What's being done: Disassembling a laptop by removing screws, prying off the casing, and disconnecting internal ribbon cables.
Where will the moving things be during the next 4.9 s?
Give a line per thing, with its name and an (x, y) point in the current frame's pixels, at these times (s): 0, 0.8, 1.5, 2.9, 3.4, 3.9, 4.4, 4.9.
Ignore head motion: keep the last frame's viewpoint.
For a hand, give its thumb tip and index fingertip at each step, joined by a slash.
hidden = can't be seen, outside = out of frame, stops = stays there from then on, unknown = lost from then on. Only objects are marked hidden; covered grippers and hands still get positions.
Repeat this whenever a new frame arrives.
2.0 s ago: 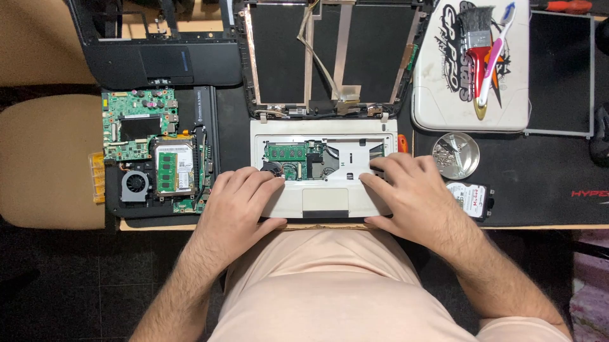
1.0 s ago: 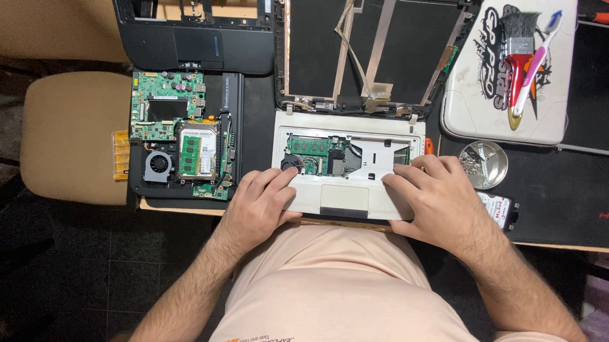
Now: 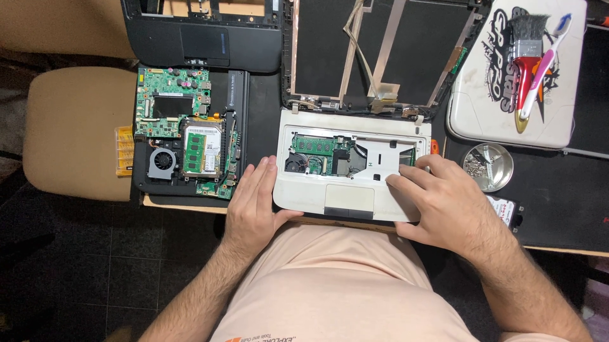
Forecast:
orange-handled screwdriver: (435, 147) (436, 165) (328, 128) (225, 106) (208, 98) (423, 157) (445, 154) (445, 154)
left hand: (305, 211)/(275, 165) (305, 211)/(272, 173) (299, 211)/(269, 173) (297, 210)/(269, 173) (297, 212)/(271, 173) (302, 215)/(274, 183) (305, 217)/(276, 184) (303, 226)/(275, 188)
right hand: (398, 220)/(392, 182) (429, 175)/(446, 144) (341, 137)/(346, 128) (271, 124)/(262, 116) (262, 120)/(257, 109) (438, 179)/(453, 148) (414, 204)/(425, 178) (422, 222)/(430, 180)

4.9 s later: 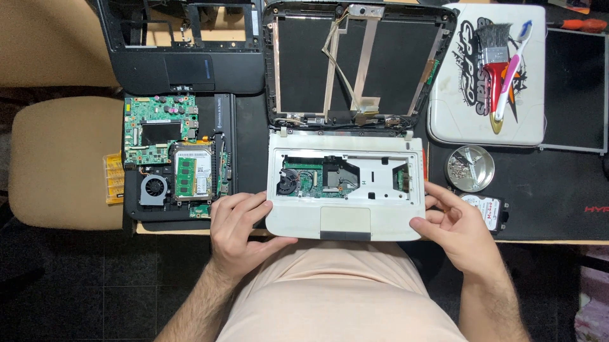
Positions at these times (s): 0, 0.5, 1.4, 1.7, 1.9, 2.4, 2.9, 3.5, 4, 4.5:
white laptop palmrest cover: (345, 185) (355, 178) (356, 217) (352, 208) (357, 212) (371, 154) (439, 123) (555, 52) (364, 12) outside
dark gray laptop screen lid: (354, 65) (354, 65) (354, 65) (354, 65) (354, 65) (354, 65) (348, 62) (359, 146) (360, 142) (360, 141)
left hand: (299, 238)/(268, 204) (277, 218)/(260, 179) (273, 180)/(275, 188) (276, 175)/(281, 185) (277, 176)/(283, 185) (289, 185)/(290, 163) (266, 81)/(255, 61) (230, 110)/(275, 146) (218, 129)/(276, 149) (229, 127)/(277, 141)
right hand: (414, 224)/(418, 182) (425, 215)/(429, 180) (423, 201)/(432, 198) (415, 181)/(423, 189) (415, 186)/(425, 190) (445, 182)/(439, 177) (500, 185)/(489, 174) (602, 126)/(595, 117) (437, 43)/(424, 38) (394, 48)/outside

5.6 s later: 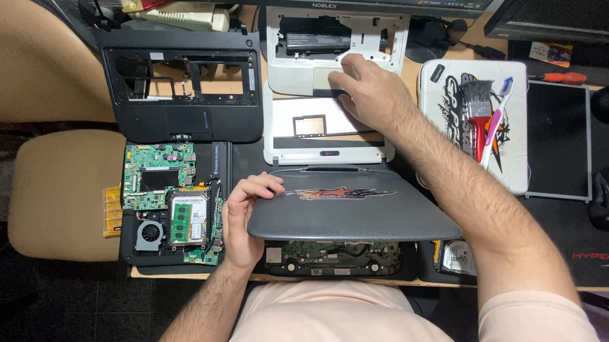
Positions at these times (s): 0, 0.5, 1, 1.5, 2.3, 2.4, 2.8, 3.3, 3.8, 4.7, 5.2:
white laptop palmrest cover: (337, 51) (343, 65) stops
orange-handled screwdriver: (417, 236) (417, 236) (417, 236) (417, 236) hidden hidden hidden (425, 222) (430, 227) (333, 218) (331, 221)
dark gray laptop screen lid: (348, 202) (350, 203) (348, 203) (342, 138) (345, 130) stops
left hand: (233, 201)/(271, 201) (229, 219)/(272, 197) (239, 217)/(277, 186) (246, 126)/(255, 151) (335, 223)/(309, 171) (337, 228)/(310, 172) (336, 234)/(307, 170) (268, 230)/(272, 213) (265, 230)/(273, 208) (274, 215)/(275, 196) (273, 215)/(277, 199)
right hand: (347, 96)/(339, 80) (344, 141)/(343, 126) (453, 225)/(451, 232) (386, 281)/(396, 262) (394, 282)/(373, 197) (391, 283)/(362, 195) (393, 282)/(355, 198) (416, 224)/(420, 194) (426, 222)/(430, 195) (328, 211)/(335, 196) (326, 215)/(330, 198)

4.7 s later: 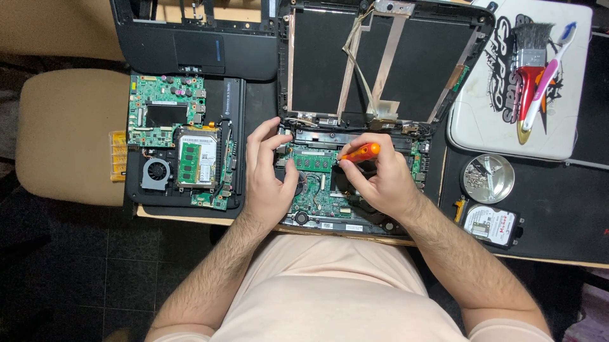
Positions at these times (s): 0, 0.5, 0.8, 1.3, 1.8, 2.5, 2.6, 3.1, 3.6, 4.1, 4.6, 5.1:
orange-handled screwdriver: (358, 154) (356, 157) (355, 159) (374, 160) (360, 162) (372, 174) (370, 175) (371, 191) (484, 232) (547, 239) (539, 257) (533, 248)
green RAM module: (314, 161) (314, 161) (314, 161) (314, 161) (312, 162) (312, 170) (313, 171) (335, 175) (425, 211) (496, 221) (500, 217) (494, 217)
left hand: (287, 160)/(290, 137) (285, 160)/(292, 141) (284, 159)/(294, 144) (294, 169)/(289, 158) (295, 168)/(287, 166) (299, 182)/(293, 178) (298, 180)/(293, 177) (315, 182)/(310, 180) (329, 190)/(320, 185) (325, 179)/(318, 183) stops
right hand: (346, 160)/(356, 143) (343, 164)/(350, 145) (344, 166)/(348, 145) (360, 163)/(363, 166) (338, 173)/(347, 162) (337, 176)/(360, 175) (336, 179)/(359, 177) (332, 181)/(357, 185) (434, 219)/(445, 201) (506, 228)/(528, 215) (501, 234)/(529, 244) (494, 234)/(522, 235)

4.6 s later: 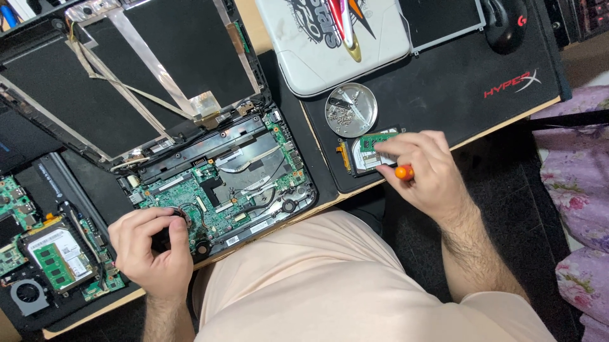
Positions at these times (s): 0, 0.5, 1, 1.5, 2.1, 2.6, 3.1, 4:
orange-handled screwdriver: (403, 173) (397, 167) (396, 176) (401, 176) (262, 154) (251, 187) (229, 215) (227, 223)
left hand: (174, 213)/(175, 220) (176, 212)/(177, 221) (171, 214)/(173, 222) (135, 231)/(156, 244) (161, 223)/(157, 215) (190, 232)/(194, 228) (184, 233)/(180, 226) (185, 235)/(181, 237)
right hand: (377, 163)/(396, 163) (372, 165)/(388, 157) (377, 163)/(395, 172) (368, 174)/(391, 184) (250, 157)/(254, 154) (232, 199)/(242, 189) (222, 225)/(228, 209) (218, 230)/(231, 220)

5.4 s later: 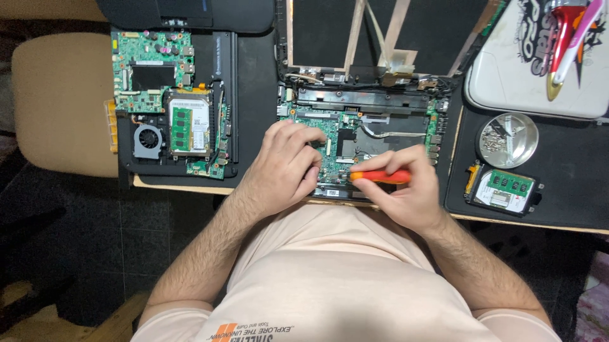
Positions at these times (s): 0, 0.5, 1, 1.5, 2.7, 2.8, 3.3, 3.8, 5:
orange-handled screwdriver: (375, 176) (427, 183) (401, 192) (402, 193) (399, 198) (394, 195) (383, 196) (393, 198) (367, 177)
left hand: (319, 165)/(313, 166) (341, 167)/(339, 162) (350, 168)/(347, 168) (350, 167)/(346, 167) (348, 168)/(345, 167) stops
right hand: (355, 180)/(386, 171) (399, 176)/(422, 171) (376, 184)/(381, 189) (375, 185)/(380, 191) (372, 189)/(375, 193) (368, 187)/(374, 190) (360, 189)/(367, 193) (366, 187)/(375, 193) (358, 180)/(357, 166)

